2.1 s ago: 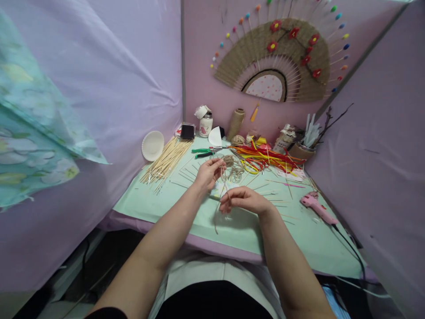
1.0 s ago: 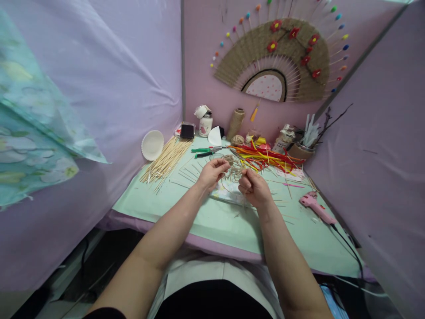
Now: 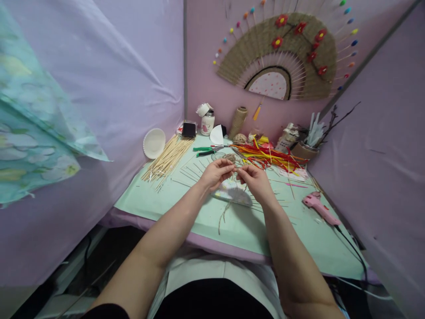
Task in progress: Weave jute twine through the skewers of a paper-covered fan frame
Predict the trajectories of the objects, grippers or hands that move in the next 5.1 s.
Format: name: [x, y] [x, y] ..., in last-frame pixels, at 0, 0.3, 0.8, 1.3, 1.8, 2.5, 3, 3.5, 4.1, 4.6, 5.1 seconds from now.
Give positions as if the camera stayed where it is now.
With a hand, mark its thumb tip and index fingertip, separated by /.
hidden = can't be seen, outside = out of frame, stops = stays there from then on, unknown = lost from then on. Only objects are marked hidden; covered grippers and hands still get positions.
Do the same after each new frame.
left hand: [236, 165]/[231, 164] [238, 170]/[238, 162] [231, 163]/[229, 160] [233, 164]/[232, 161] [237, 167]/[236, 161] [232, 162]/[235, 160] [238, 167]/[236, 163] [233, 163]/[230, 160] [232, 161]/[227, 158] [238, 169]/[234, 157] [235, 171]/[241, 162]
right hand: [237, 168]/[238, 170] [242, 166]/[243, 174] [223, 196]/[220, 201] [235, 165]/[236, 164] [240, 165]/[239, 171] [228, 177]/[228, 185] [235, 172]/[235, 169] [234, 181]/[232, 186] [233, 239]/[225, 229] [238, 167]/[239, 173] [233, 170]/[233, 178]

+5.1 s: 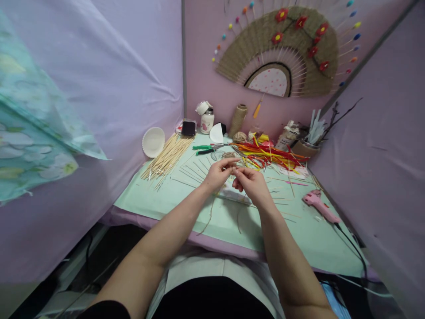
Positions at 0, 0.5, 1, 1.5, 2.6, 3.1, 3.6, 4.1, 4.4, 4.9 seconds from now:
left hand: [234, 170]/[240, 161] [236, 165]/[236, 158] [237, 169]/[237, 158] [230, 162]/[234, 157] [236, 167]/[236, 159] [236, 169]/[238, 158] [238, 168]/[239, 157] [240, 169]/[241, 153] [241, 169]/[241, 152] [238, 166]/[239, 157]
right hand: [232, 168]/[232, 177] [223, 188]/[222, 196] [235, 173]/[237, 173] [221, 215]/[215, 215] [228, 181]/[228, 189] [248, 163]/[243, 167] [219, 247]/[206, 222] [238, 163]/[234, 166] [237, 165]/[239, 169] [239, 164]/[242, 166]

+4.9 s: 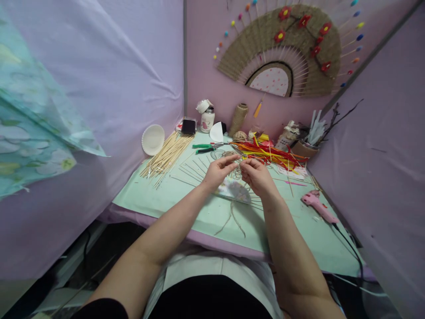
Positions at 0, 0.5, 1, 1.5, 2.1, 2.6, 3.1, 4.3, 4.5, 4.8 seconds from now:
right hand: [240, 163]/[243, 166] [237, 170]/[235, 171] [240, 166]/[242, 169] [229, 193]/[228, 201] [237, 173]/[241, 167] [232, 198]/[226, 195] [239, 185]/[238, 179] [237, 176]/[238, 170] [245, 168]/[241, 172] [235, 174]/[231, 177]

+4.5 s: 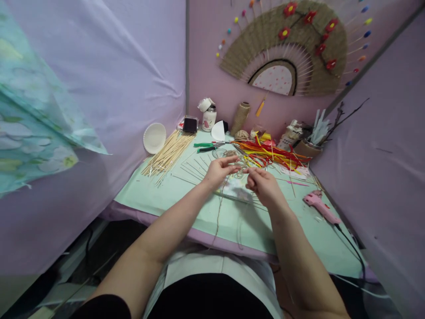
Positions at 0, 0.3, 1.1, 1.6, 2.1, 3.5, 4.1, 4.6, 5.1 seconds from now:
left hand: [240, 168]/[240, 158] [237, 171]/[243, 162] [240, 172]/[244, 160] [239, 174]/[244, 161] [241, 173]/[244, 160] [242, 172]/[243, 159] [243, 176]/[245, 162] [242, 169]/[243, 159] [239, 172]/[244, 161]
right hand: [245, 167]/[242, 172] [236, 173]/[232, 176] [242, 175]/[242, 177] [257, 162]/[259, 165] [261, 163]/[258, 160] [236, 178]/[238, 185] [233, 179]/[234, 188] [236, 178]/[239, 187] [259, 166]/[259, 173]

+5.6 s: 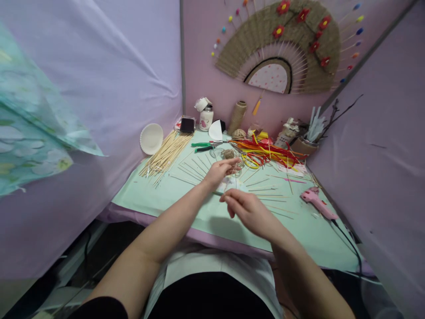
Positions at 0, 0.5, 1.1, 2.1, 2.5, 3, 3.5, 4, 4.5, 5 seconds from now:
jute twine: [232, 177] [234, 180] [240, 178] [234, 177] [238, 170] [231, 180] [234, 176] [238, 170] [234, 183] [236, 177]
left hand: [233, 166]/[241, 160] [238, 170]/[240, 158] [238, 171]/[239, 158] [238, 169]/[239, 159] [237, 169]/[238, 160] [236, 169]/[240, 163] [238, 170]/[240, 160] stops
right hand: [226, 197]/[223, 206] [230, 197]/[229, 200] [248, 172]/[247, 177] [236, 175]/[238, 177] [273, 166]/[267, 165] [217, 223]/[212, 228] [235, 178]/[237, 176] [249, 175]/[242, 173] [222, 278]/[211, 254] [246, 174]/[243, 175]

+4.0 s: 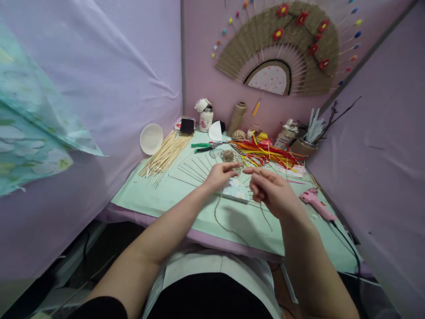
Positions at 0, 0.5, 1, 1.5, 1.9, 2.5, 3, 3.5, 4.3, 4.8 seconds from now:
jute twine: [238, 171] [233, 183] [236, 177] [232, 180] [241, 182] [240, 171] [237, 177] [237, 173] [246, 180] [251, 188]
left hand: [239, 173]/[242, 164] [238, 171]/[239, 161] [239, 172]/[240, 160] [235, 170]/[240, 163] [236, 170]/[240, 162] [234, 170]/[237, 159] [233, 171]/[236, 160] [238, 173]/[241, 160] [246, 183]/[250, 172] [246, 184]/[253, 182]
right hand: [249, 176]/[242, 173] [221, 278]/[211, 255] [246, 174]/[242, 175] [227, 194]/[221, 194] [240, 181]/[242, 183] [282, 177]/[271, 175] outside/[378, 202] [235, 164]/[234, 167] [262, 158]/[261, 162] [341, 188]/[313, 193]

